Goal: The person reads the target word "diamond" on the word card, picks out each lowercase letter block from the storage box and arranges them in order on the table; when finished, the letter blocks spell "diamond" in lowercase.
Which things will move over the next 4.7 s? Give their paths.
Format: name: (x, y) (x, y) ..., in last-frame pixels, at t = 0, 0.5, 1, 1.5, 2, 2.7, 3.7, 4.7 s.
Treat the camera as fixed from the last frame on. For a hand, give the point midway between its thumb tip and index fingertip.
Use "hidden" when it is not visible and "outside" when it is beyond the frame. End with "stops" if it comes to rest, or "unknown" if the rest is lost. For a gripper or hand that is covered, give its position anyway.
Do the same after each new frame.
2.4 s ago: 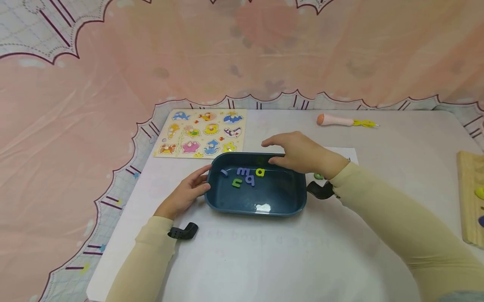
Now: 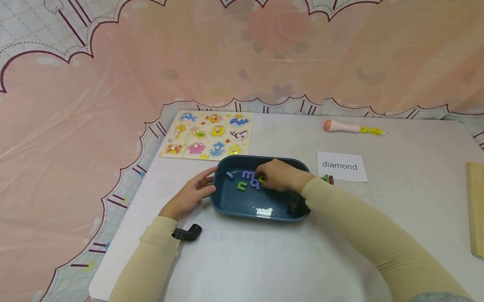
yellow letter a block: (262, 178) (262, 180) (261, 180) (260, 176) (260, 171) (273, 163) (322, 158) (343, 173)
right hand: (253, 180) (253, 181) (251, 181) (251, 177) (252, 171) (267, 163) (319, 159) (337, 173)

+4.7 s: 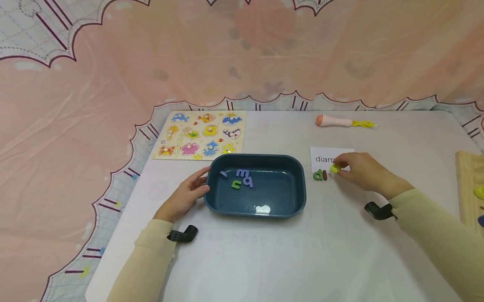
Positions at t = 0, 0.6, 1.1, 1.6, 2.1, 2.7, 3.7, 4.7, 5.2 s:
right hand: (330, 168) (327, 173) (325, 175) (326, 175) (326, 175) (326, 165) (315, 149) (265, 159) (246, 165)

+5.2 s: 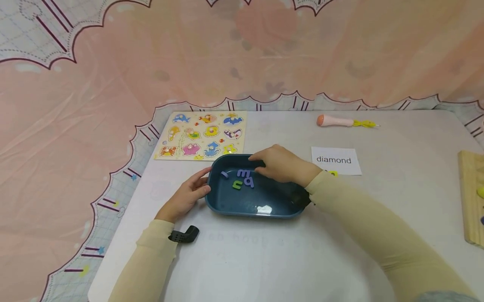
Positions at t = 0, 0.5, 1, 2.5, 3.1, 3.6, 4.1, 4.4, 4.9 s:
purple letter m block: (244, 174) (244, 174) (242, 173) (241, 179) (242, 183) (242, 183) (242, 181) (244, 176) (252, 176)
right hand: (247, 165) (238, 171) (236, 173) (236, 179) (237, 180) (236, 183) (236, 180) (237, 176) (245, 176)

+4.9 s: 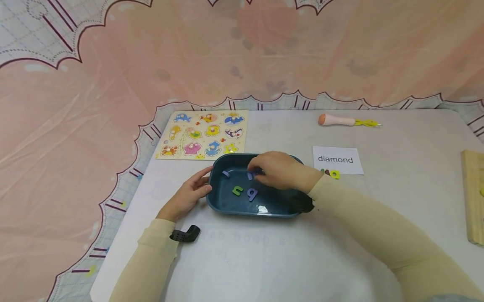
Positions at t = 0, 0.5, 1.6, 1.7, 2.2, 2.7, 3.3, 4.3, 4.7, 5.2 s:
purple letter m block: (253, 175) (271, 171) (334, 162) (337, 162) (349, 166) (348, 173) stops
right hand: (247, 175) (267, 171) (328, 164) (332, 163) (342, 167) (343, 174) stops

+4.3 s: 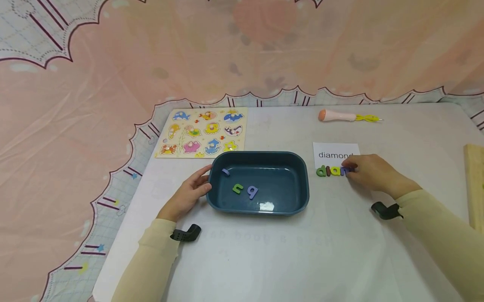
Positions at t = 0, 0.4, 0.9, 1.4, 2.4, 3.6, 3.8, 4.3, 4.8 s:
right hand: (339, 171) (340, 171) (341, 168) (347, 157) (313, 157) (245, 165) (237, 170) (222, 177) (220, 178)

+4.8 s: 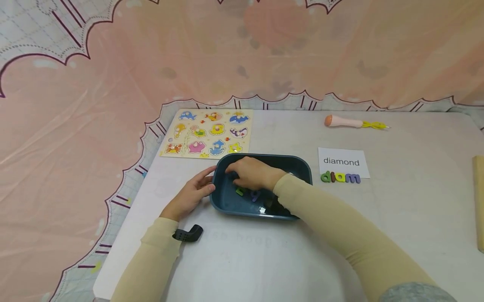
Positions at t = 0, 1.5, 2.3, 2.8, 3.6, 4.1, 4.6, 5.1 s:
blue-purple letter o block: hidden (236, 178) (238, 173) (263, 167) (303, 168) (330, 172) (349, 176) (364, 177)
right hand: (224, 178) (227, 178) (231, 174) (256, 167) (298, 169) (324, 172) (342, 175) (358, 177)

